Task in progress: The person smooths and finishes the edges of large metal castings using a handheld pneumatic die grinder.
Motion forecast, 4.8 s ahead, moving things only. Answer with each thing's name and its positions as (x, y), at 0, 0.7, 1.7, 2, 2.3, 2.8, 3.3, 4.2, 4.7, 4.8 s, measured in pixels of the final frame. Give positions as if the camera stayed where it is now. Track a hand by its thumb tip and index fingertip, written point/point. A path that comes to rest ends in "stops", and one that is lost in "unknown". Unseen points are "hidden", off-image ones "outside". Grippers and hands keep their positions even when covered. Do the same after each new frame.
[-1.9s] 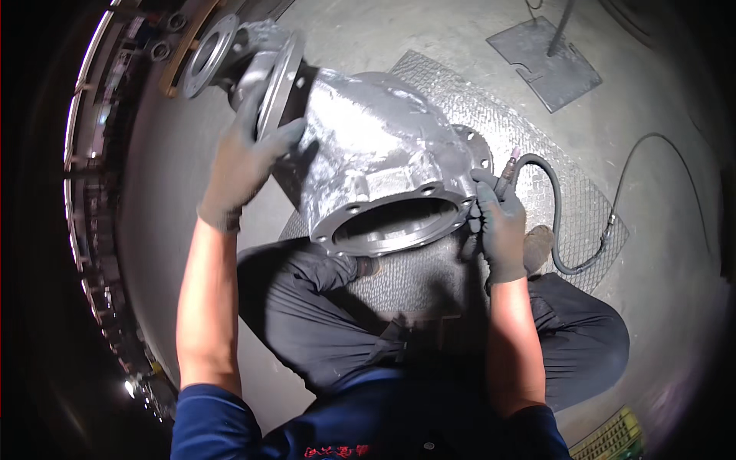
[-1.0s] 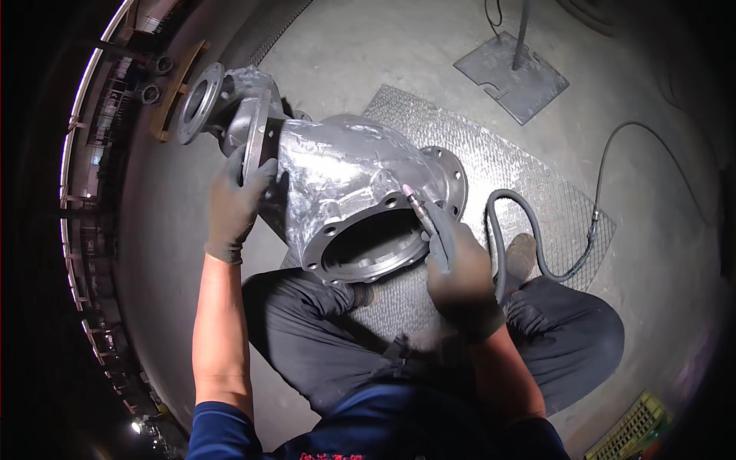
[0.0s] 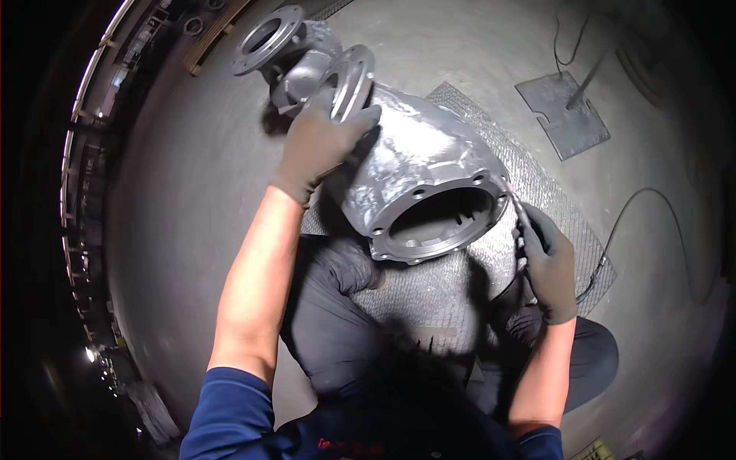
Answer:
large flanged metal valve casting: (412, 161) (398, 164) (397, 174) (371, 171) (368, 170) (377, 169) (374, 153) (387, 145) (395, 137) (383, 138)
pneumatic die grinder with hose: (521, 214) (520, 247) (500, 233) (480, 239) (482, 239) (488, 231) (474, 222) (481, 181) (510, 207) (522, 209)
left hand: (370, 112)/(347, 98) (389, 112)/(348, 103) (302, 116)/(308, 116) (260, 125)/(271, 123) (259, 124)/(271, 121) (273, 121)/(282, 114) (274, 95)/(290, 91) (280, 92)/(300, 82) (333, 90)/(334, 88) (350, 94)/(333, 88)
right hand: (528, 231)/(524, 207) (523, 267)/(525, 244) (498, 245)/(503, 231) (480, 253)/(486, 234) (479, 253)/(485, 236) (485, 244)/(488, 231) (475, 235)/(478, 217) (483, 195)/(485, 178) (509, 221)/(510, 203) (521, 224)/(523, 204)

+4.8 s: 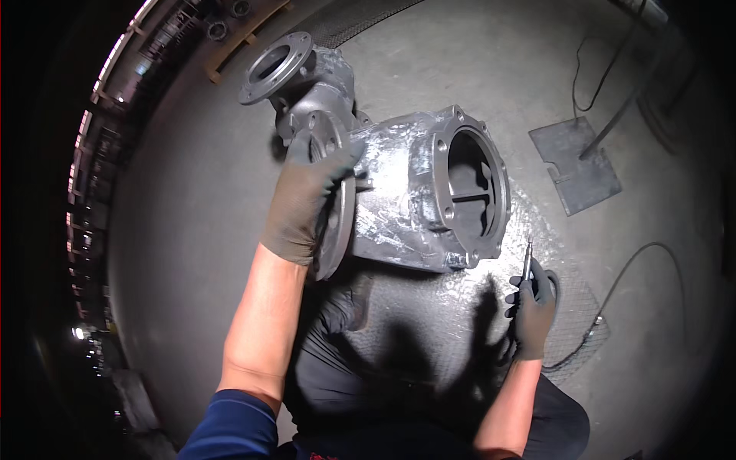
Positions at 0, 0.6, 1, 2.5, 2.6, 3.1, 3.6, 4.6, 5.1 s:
large flanged metal valve casting: (391, 190) (372, 193) (367, 196) (369, 196) (370, 195) (371, 196) (372, 198) (391, 199) (391, 201)
pneumatic die grinder with hose: (527, 267) (462, 241) (471, 233) (507, 265) (501, 285) (491, 265) (496, 291) (466, 280) (458, 276)
left hand: (360, 141)/(343, 125) (389, 148)/(333, 121) (390, 150)/(332, 127) (388, 145)/(332, 124) (387, 145)/(331, 121) (386, 145)/(332, 120) (388, 147)/(329, 127) (373, 140)/(350, 124) (368, 142)/(353, 129)
right hand: (524, 284)/(529, 261) (475, 281)/(469, 235) (477, 282)/(470, 236) (523, 303)/(509, 257) (518, 315)/(505, 271) (513, 288)/(485, 256) (509, 311)/(491, 278) (458, 292)/(461, 277) (454, 289)/(459, 273)

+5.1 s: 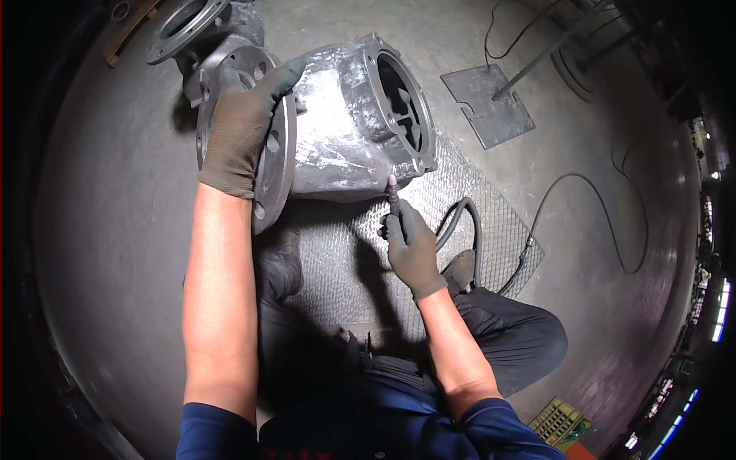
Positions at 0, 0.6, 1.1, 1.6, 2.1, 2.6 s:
large flanged metal valve casting: (320, 129) (314, 131) (304, 130) (309, 134) (292, 136) (289, 156)
pneumatic die grinder with hose: (394, 205) (409, 214) (353, 215) (381, 156) (381, 141) (397, 153)
left hand: (296, 68)/(276, 64) (303, 66)/(283, 63) (271, 69)/(248, 61) (280, 74)/(241, 79) (260, 89)/(272, 84) (234, 99)/(231, 97)
right hand: (393, 218)/(395, 202) (409, 223)/(408, 205) (360, 226)/(360, 208) (389, 188)/(388, 153) (362, 176)/(371, 149) (357, 175)/(379, 142)

